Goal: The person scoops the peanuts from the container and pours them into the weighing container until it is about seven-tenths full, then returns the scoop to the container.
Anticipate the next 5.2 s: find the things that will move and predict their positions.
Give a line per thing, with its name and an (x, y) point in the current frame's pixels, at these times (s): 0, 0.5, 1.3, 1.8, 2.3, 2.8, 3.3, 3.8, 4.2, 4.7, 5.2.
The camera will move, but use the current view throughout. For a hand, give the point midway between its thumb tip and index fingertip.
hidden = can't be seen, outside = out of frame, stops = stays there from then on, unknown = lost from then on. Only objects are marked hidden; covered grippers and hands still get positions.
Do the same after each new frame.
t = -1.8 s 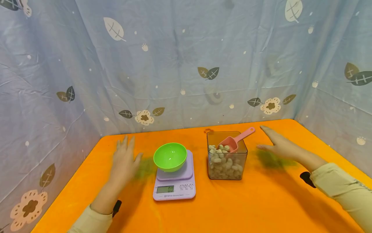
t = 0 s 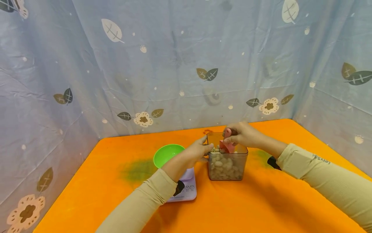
pink plastic scoop: (227, 142) (228, 143) (227, 144) (229, 142) (228, 140) (230, 139) (237, 137) (240, 132) (227, 127) (212, 130) (200, 134)
scoopful of peanuts: hidden hidden hidden hidden hidden (217, 142) (223, 141) (226, 135) (213, 131) (199, 135) (188, 140)
right hand: (226, 141) (227, 141) (226, 141) (229, 138) (230, 136) (240, 132) (252, 131) (255, 128) (243, 123) (225, 125) (210, 129)

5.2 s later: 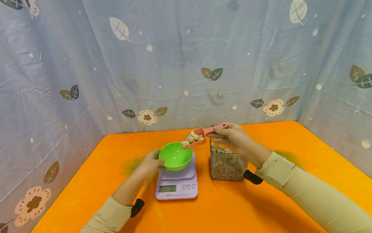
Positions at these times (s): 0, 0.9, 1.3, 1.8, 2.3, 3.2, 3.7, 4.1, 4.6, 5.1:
pink plastic scoop: (203, 133) (225, 122) (243, 131) (232, 143) (227, 142) (226, 140) (228, 139) (229, 139) (229, 140) (236, 135)
scoopful of peanuts: (192, 138) (176, 155) stops
scoopful of peanuts: hidden hidden hidden hidden hidden hidden (218, 147) (219, 146) (218, 147) (221, 137)
left hand: (162, 157) (158, 143) (187, 139) (215, 140) stops
right hand: (214, 128) (233, 117) (244, 124) (228, 141) (225, 139) (226, 135) (233, 133) (237, 131) (237, 132) (249, 129)

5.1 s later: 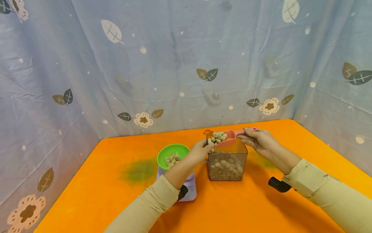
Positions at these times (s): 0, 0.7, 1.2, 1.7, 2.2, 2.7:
pink plastic scoop: (232, 136) (236, 129) (218, 128) (195, 135) (204, 129) (233, 136)
scoopful of peanuts: (218, 138) (221, 131) (203, 130) (184, 141) (174, 158) (174, 158)
left hand: (213, 141) (201, 141) (163, 143) (159, 159) stops
right hand: (246, 129) (251, 124) (231, 123) (204, 129) (215, 120) (247, 127)

